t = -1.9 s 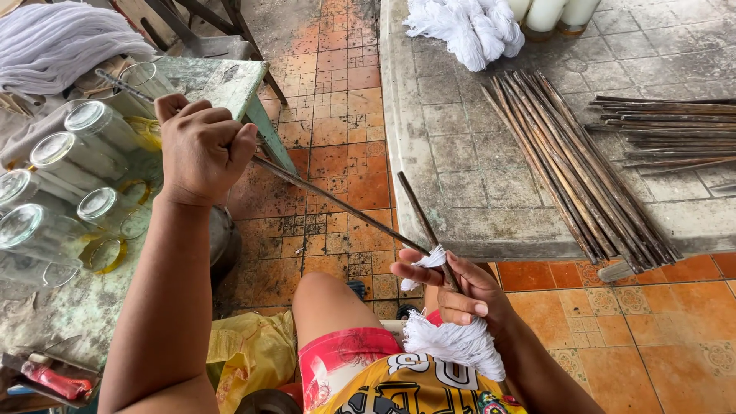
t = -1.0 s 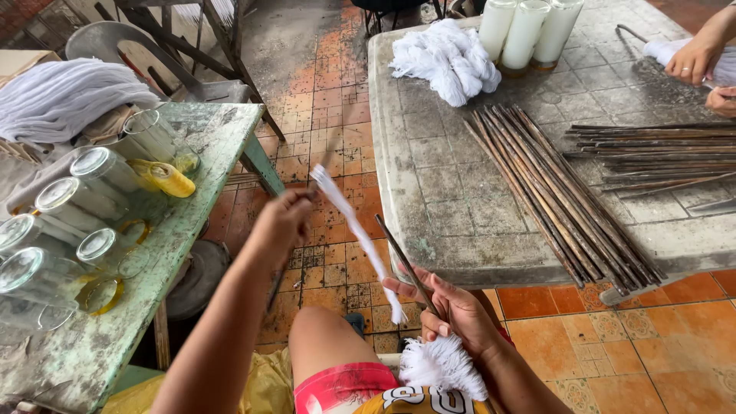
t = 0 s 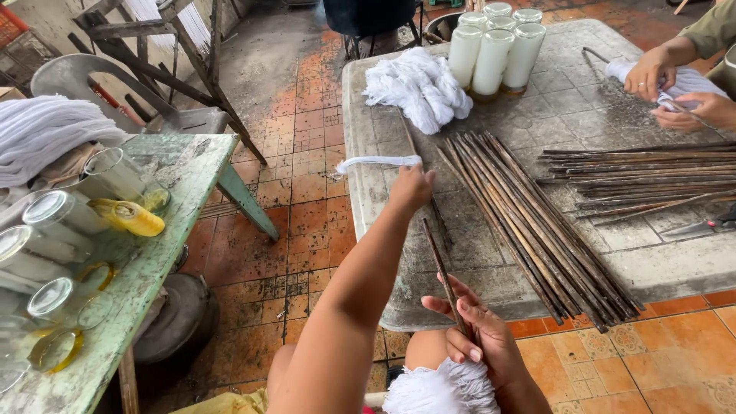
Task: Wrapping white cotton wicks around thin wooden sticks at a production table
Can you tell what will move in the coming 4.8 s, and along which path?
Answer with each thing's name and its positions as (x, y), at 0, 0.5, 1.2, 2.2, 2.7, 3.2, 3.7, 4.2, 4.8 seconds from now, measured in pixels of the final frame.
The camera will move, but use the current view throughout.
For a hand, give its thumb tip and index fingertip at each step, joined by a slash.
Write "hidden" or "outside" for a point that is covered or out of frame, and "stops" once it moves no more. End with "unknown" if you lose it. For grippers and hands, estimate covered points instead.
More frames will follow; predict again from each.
small hank of white wicks: (377, 161) (362, 167) stops
dark wooden stick: (461, 322) (370, 351) (335, 308) (382, 280) (393, 273) (396, 270) (396, 271) (394, 275) (393, 278)
thick bundle of white wicks: (442, 391) (397, 411) (339, 324) (389, 335) (390, 339) (392, 337) (393, 339) (393, 344) (392, 347)
left hand: (434, 172)/(418, 172) (324, 291)/(345, 304) (291, 295)/(331, 276) (376, 315)/(372, 292) (381, 309)/(384, 311) (377, 306)/(382, 306) (379, 307)/(384, 307) (389, 309)/(389, 311) (380, 307)/(377, 311)
right hand: (462, 304)/(443, 279) (362, 333)/(359, 322) (372, 333)/(347, 291) (397, 308)/(396, 296) (397, 304)/(395, 304) (400, 304)/(400, 301) (399, 305)/(401, 302) (392, 315)/(395, 312) (394, 314)/(397, 313)

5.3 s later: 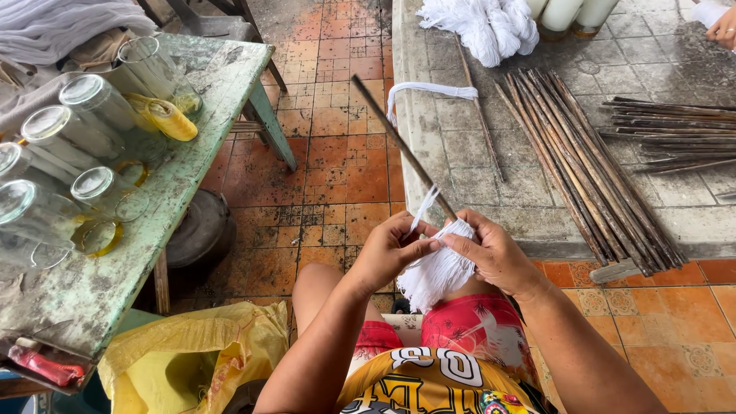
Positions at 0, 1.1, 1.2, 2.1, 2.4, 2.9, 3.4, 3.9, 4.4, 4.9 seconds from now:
left hand: (440, 244)/(434, 234) (428, 230)/(430, 238) (428, 228)/(430, 236) (443, 237)/(437, 225) (445, 239)/(438, 235) (419, 215)/(427, 225) (431, 225)/(430, 226) (429, 220)/(431, 223) (433, 227)/(433, 219) (444, 238)/(440, 236)
right hand: (442, 238)/(444, 234) (447, 231)/(448, 229) (446, 233)/(448, 230) (447, 235)/(448, 229) (452, 236)/(452, 231) (450, 236)/(451, 231) (449, 234)/(448, 231) (450, 236)/(448, 231) (468, 227)/(455, 221) (470, 220)/(452, 209)

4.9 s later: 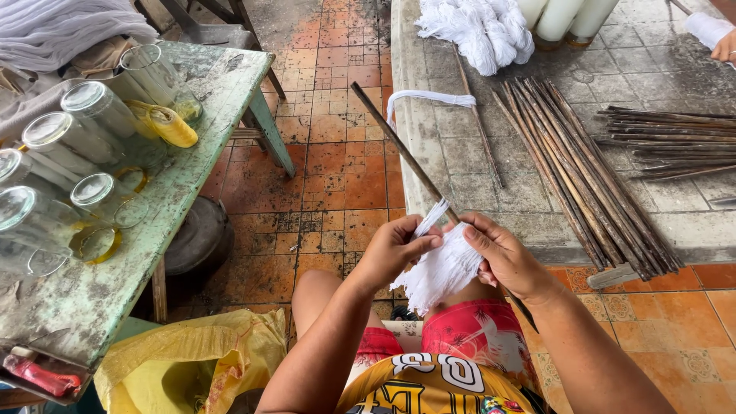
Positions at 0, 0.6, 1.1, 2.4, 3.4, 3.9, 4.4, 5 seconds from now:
dark wooden stick: (446, 209) (442, 208) (441, 209) (442, 209) (442, 208) (432, 216) (440, 203) (443, 199)
small hank of white wicks: (430, 220) (438, 229) (437, 230) (436, 232) (437, 231) (393, 206) (414, 214) (420, 212)
left hand: (444, 243)/(440, 241) (436, 235)/(435, 230) (437, 243)/(434, 236) (434, 239)/(433, 240) (434, 243)/(432, 245) (367, 195)/(384, 197) (451, 256)/(442, 241) (441, 242)/(440, 238)
right hand: (470, 225)/(451, 214) (453, 232)/(452, 237) (454, 238)/(454, 244) (450, 232)/(452, 241) (449, 232)/(451, 241) (449, 245)/(449, 248) (450, 237)/(447, 239) (452, 238)/(450, 237)

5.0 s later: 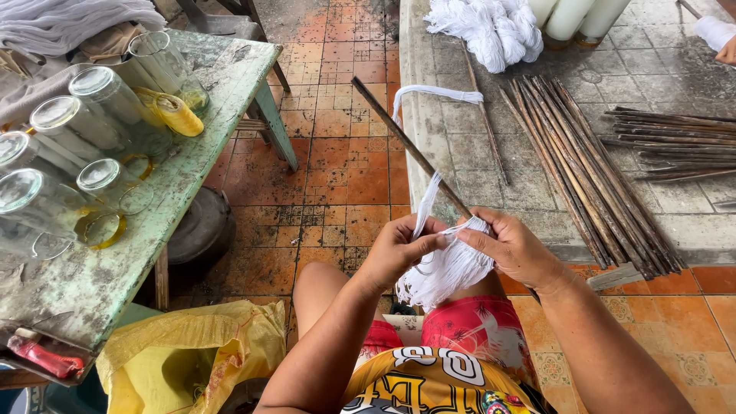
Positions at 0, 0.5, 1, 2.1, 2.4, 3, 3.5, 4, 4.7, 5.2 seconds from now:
dark wooden stick: (450, 194) (447, 200) (446, 202) (444, 204) (467, 188) (445, 197) (466, 192) stops
thick bundle of white wicks: (447, 268) (454, 267) (452, 270) (454, 270) (471, 264) (460, 265) (469, 259) (463, 258) stops
small hank of white wicks: (425, 207) (424, 210) (425, 212) (404, 203) (403, 196) (417, 200) (436, 201) (437, 198) (424, 185) (439, 196)
left hand: (446, 237)/(445, 233) (448, 233)/(444, 234) (442, 227)/(440, 243) (418, 206)/(422, 197) (389, 237)/(389, 237) (459, 232)/(458, 197) (468, 233)/(467, 227) (457, 227)/(458, 226) (429, 197)/(433, 197) (466, 232)/(461, 226)
right hand: (458, 233)/(456, 232) (457, 238)/(458, 236) (455, 238)/(458, 239) (458, 230)/(460, 238) (485, 219)/(477, 232) (481, 227)/(472, 229) (484, 232)/(477, 222) (480, 229)/(473, 222) (473, 227)/(471, 223) (471, 223)/(470, 219)

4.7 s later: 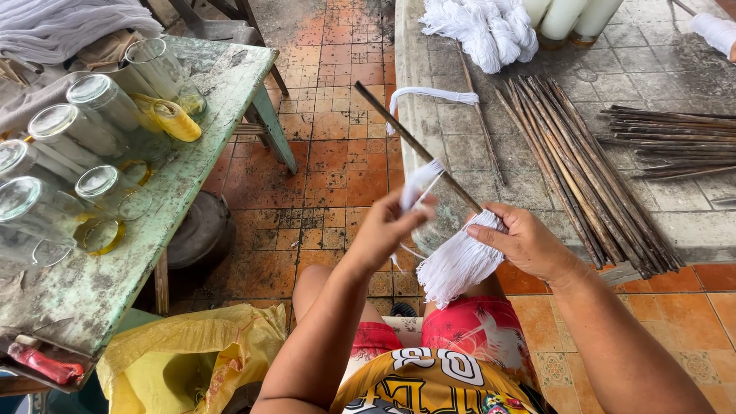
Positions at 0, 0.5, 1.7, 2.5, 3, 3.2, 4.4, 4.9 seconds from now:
dark wooden stick: (459, 190) (459, 189) (456, 185) (449, 196) (451, 190) (452, 190) (445, 292) (468, 307)
thick bundle of white wicks: (460, 262) (457, 261) (454, 261) (451, 265) (455, 264) (455, 266) (436, 325) (453, 339)
small hank of white wicks: (417, 187) (433, 198) (436, 197) (426, 198) (434, 203) (433, 200) (404, 265) (426, 274)
left hand: (423, 199)/(427, 198) (461, 234)/(456, 227) (456, 231)/(448, 226) (432, 211)/(436, 215) (452, 230)/(446, 225) (444, 217)/(439, 218) (371, 208)/(402, 210) (433, 208)/(445, 240)
right hand: (467, 228)/(466, 224) (465, 225)/(464, 221) (458, 222)/(465, 224) (453, 228)/(457, 226) (457, 232)/(456, 224) (458, 231)/(458, 226) (455, 299)/(447, 286) (440, 274)/(437, 281)

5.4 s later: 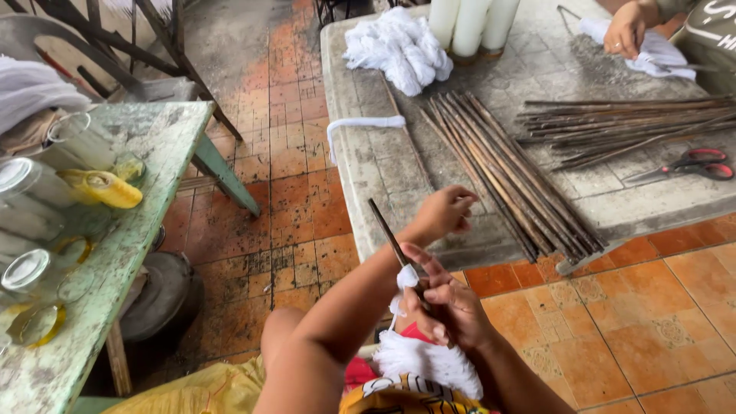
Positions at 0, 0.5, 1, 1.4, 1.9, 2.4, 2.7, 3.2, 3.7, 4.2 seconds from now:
dark wooden stick: (428, 305) (433, 299) (407, 301) (390, 313) (388, 310) (390, 315) (384, 320) (394, 311) (418, 294) (442, 265)
thick bundle of white wicks: (428, 362) (437, 357) (414, 361) (399, 377) (404, 378) (404, 378) (403, 378) (408, 374) (419, 361) (418, 325)
small hank of white wicks: (404, 285) (417, 277) (380, 298) (351, 315) (358, 315) (358, 316) (361, 320) (358, 279) (247, 139) (355, 111)
thin wooden stick: hidden (474, 171) (162, 216) (163, 255) (181, 246) (177, 236) (192, 236) (284, 284) (262, 144) (391, 136)
left hand: (473, 195)/(479, 202) (483, 190)/(482, 190) (179, 208)/(198, 195) (91, 216)/(86, 264) (124, 202)/(111, 248) (131, 190)/(114, 235) (157, 186)/(137, 226) (295, 300)/(311, 298) (269, 147)/(265, 134) (396, 134)/(389, 123)
right hand: (426, 300)/(405, 247) (431, 284)/(402, 256) (409, 290)/(373, 269) (392, 300)/(347, 289) (388, 298)/(347, 295) (389, 297)/(346, 298) (383, 302)/(342, 305) (408, 261)/(346, 285) (430, 263)/(386, 259) (457, 243)/(423, 236)

